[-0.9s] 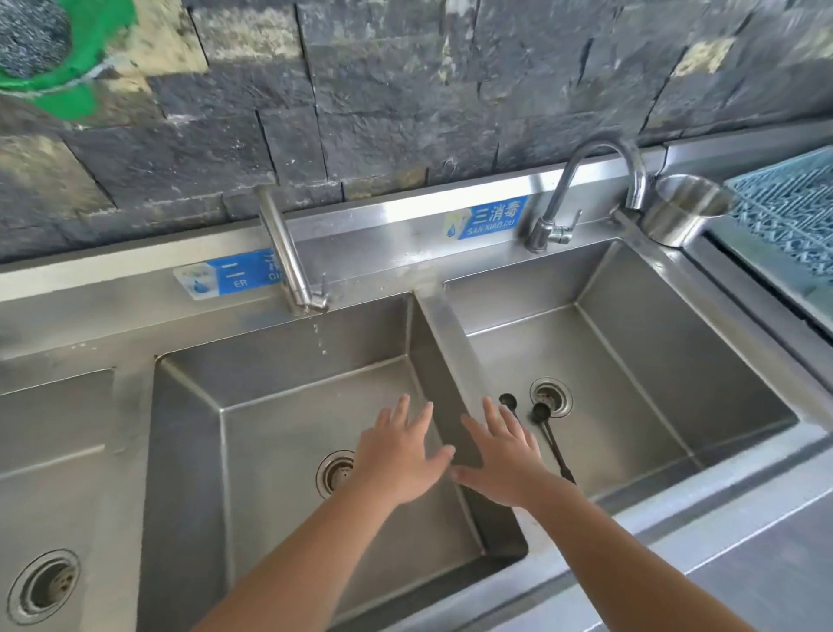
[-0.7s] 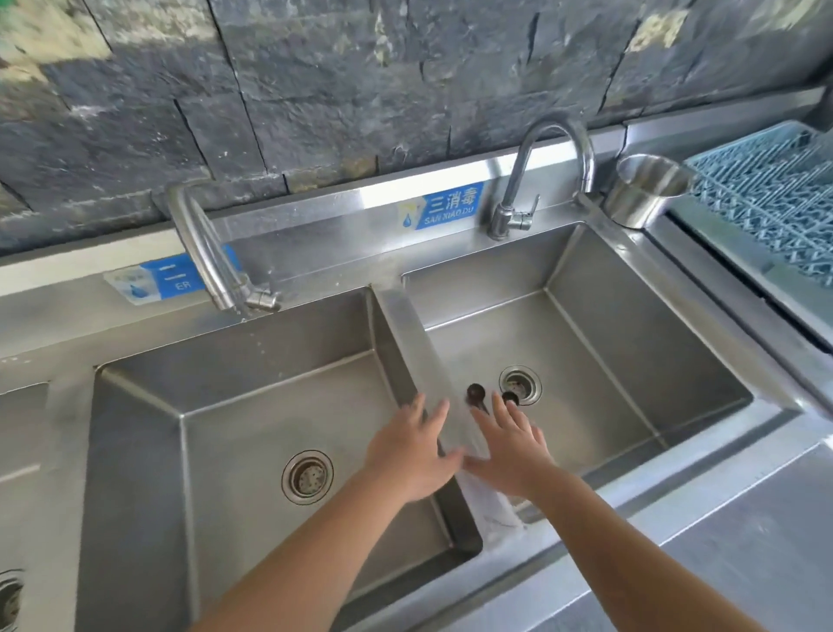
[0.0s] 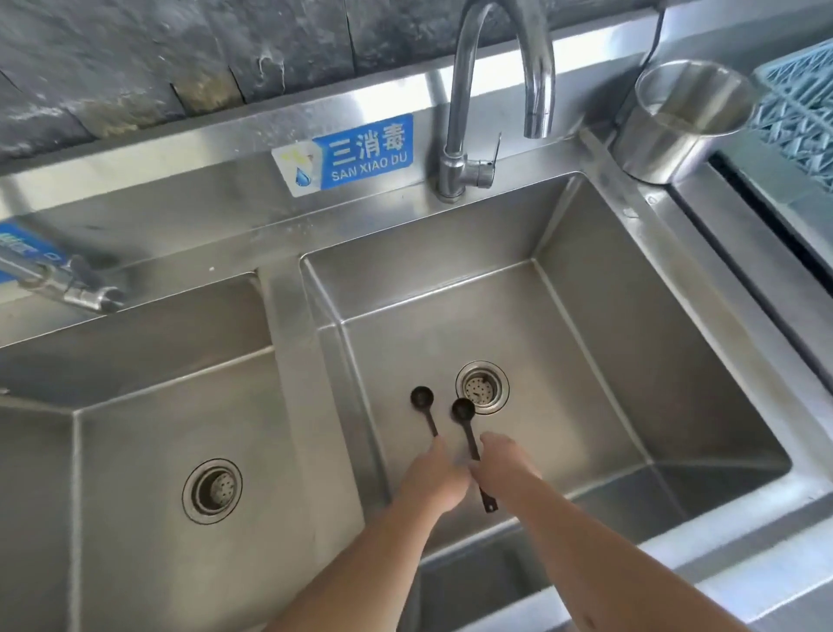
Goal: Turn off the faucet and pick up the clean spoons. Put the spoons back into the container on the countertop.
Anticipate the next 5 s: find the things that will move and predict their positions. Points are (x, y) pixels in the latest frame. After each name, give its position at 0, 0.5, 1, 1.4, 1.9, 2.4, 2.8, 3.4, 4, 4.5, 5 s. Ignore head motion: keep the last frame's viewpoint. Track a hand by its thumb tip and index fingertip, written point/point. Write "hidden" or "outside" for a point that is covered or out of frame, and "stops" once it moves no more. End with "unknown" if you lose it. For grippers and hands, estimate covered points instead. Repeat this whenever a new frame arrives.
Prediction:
dark brown long-handled measuring spoon: (433, 431) (438, 432) (453, 431) (443, 447) (362, 545) outside outside hidden hidden hidden hidden
dark brown long-handled measuring spoon: (474, 451) (475, 445) (473, 438) (488, 441) (412, 519) outside outside hidden hidden hidden hidden
left hand: (466, 463)/(458, 451) (443, 433)/(437, 430) (454, 424)/(457, 423) (446, 435)/(452, 436) (368, 520)/(375, 520) outside outside unknown
right hand: (476, 465)/(478, 457) (475, 441)/(471, 437) (473, 430)/(475, 439) (485, 423)/(484, 427) (406, 489)/(399, 502) outside outside unknown

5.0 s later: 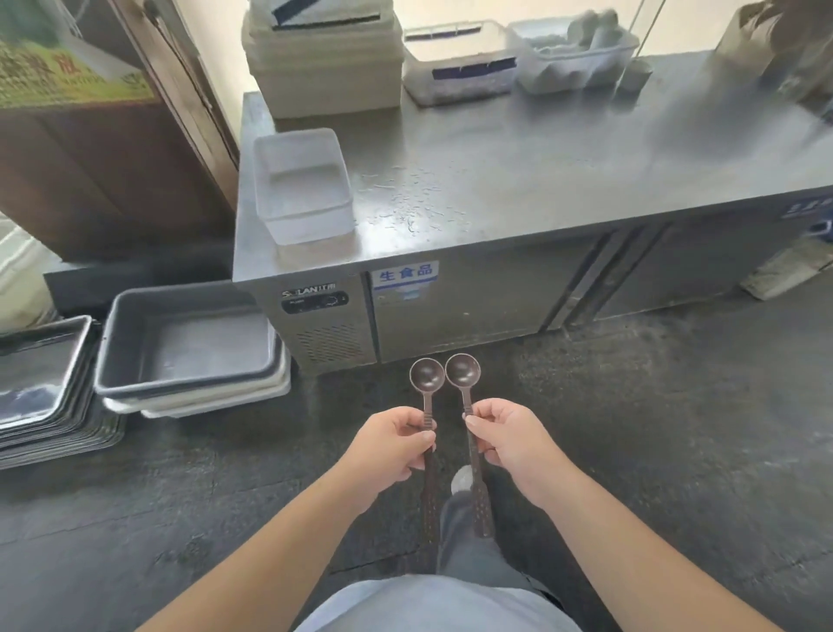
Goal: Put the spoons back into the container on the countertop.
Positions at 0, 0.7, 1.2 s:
dark brown long-handled measuring spoon: (429, 448) (311, 215) (292, 167)
dark brown long-handled measuring spoon: (472, 444) (350, 210) (311, 165)
left hand: (429, 434)/(436, 432) (310, 201)/(310, 198) (290, 163)/(295, 156)
right hand: (464, 419)/(461, 425) (341, 197)/(339, 196) (312, 157)/(304, 155)

